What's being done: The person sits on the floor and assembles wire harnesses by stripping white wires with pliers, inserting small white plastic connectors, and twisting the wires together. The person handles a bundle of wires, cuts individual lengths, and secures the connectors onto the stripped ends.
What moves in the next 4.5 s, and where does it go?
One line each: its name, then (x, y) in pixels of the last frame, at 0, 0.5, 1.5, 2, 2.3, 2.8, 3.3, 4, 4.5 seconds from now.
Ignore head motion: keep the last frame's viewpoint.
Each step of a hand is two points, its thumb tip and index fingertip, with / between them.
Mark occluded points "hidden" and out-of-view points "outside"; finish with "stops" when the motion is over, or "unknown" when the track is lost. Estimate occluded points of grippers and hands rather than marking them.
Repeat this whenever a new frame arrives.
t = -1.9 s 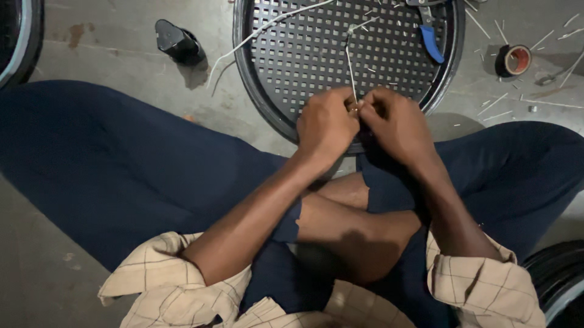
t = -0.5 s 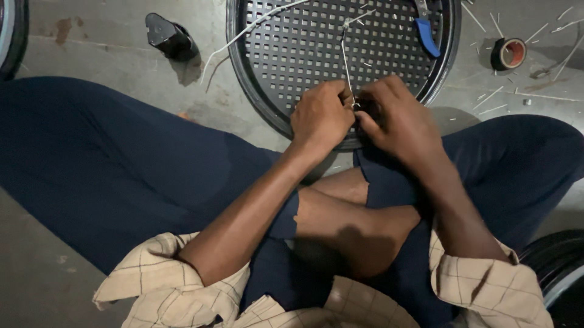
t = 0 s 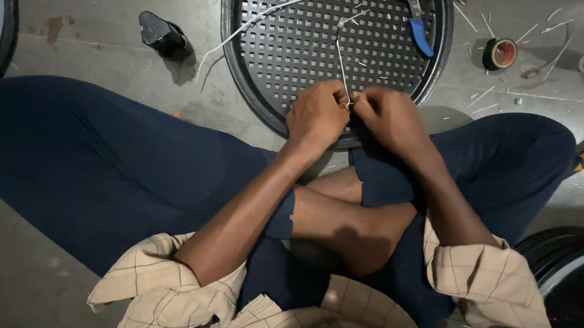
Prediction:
right hand: (357, 99)/(364, 103) (354, 112)/(355, 99) (356, 112)/(360, 94) (356, 106)/(357, 96) (361, 110)/(367, 90) (357, 112)/(358, 106) (358, 114)/(352, 111) (353, 101)/(355, 89) (353, 101)/(353, 92)

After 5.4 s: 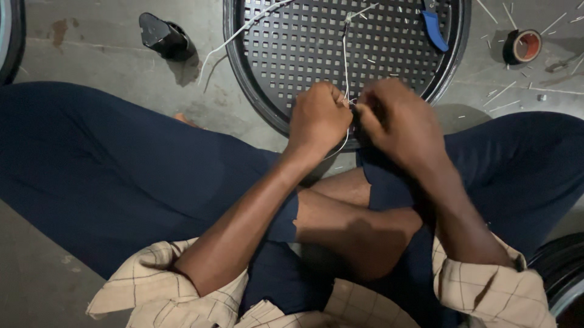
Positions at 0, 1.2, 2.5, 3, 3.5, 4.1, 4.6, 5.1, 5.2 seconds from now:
right hand: (361, 110)/(368, 96) (360, 115)/(355, 97) (361, 113)/(366, 89) (362, 101)/(369, 97) (361, 103)/(368, 104) (360, 103)/(367, 108) (355, 107)/(355, 96) (355, 104)/(351, 102) (353, 105)/(349, 104)

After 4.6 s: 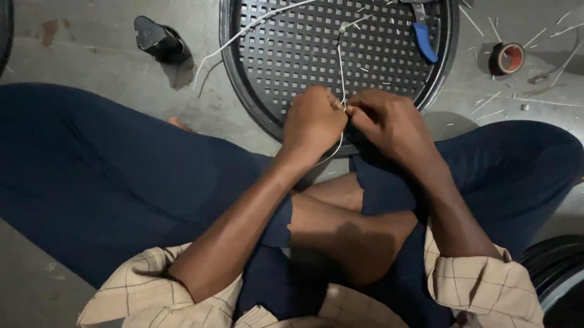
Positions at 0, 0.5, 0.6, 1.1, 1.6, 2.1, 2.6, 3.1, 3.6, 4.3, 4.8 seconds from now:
white wire with twisted splice: (344, 104) (342, 105) (341, 105) (341, 107) (340, 104) (339, 104) (338, 104) (337, 105) (334, 87) (324, 154) (325, 150)
black tape roll with orange core: (506, 58) (506, 58) (506, 58) (506, 58) (506, 58) (506, 58) (506, 58) (506, 58) (512, 64) (372, 41) (373, 51)
left hand: (341, 107)/(337, 109) (344, 111)/(335, 113) (344, 110)/(334, 115) (344, 113)/(332, 116) (341, 105)/(335, 109) (343, 105)/(332, 109) (343, 106)/(333, 112) (339, 109)/(329, 110) (339, 92)/(327, 95) (379, 60)/(365, 42) (378, 72)/(370, 55)
right hand: (350, 113)/(350, 103) (351, 110)/(346, 109) (349, 111)/(344, 110) (350, 108)/(344, 114) (341, 107)/(343, 115) (346, 109)/(343, 111) (343, 107)/(338, 105) (344, 114)/(343, 114) (493, 70)/(518, 56) (386, 60)/(383, 52) (390, 50)/(392, 40)

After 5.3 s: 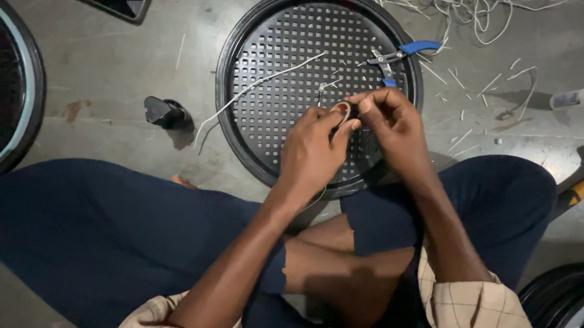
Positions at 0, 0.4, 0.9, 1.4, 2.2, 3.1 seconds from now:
white wire with twisted splice: (321, 195) (315, 196) (315, 191) (313, 156) (312, 151) (312, 151)
black tape roll with orange core: (344, 113) (353, 105) (361, 112) (362, 87) (377, 105) hidden
left hand: (352, 124)/(345, 112) (371, 137)/(369, 124) (366, 125)/(343, 101) (307, 111)/(291, 105) (254, 134)/(216, 112) (264, 54)/(258, 25)
right hand: (364, 104)/(360, 102) (389, 84)/(389, 87) (391, 99)/(407, 67) (356, 96)/(379, 68) (403, 99)/(444, 76) (323, 131)/(338, 96)

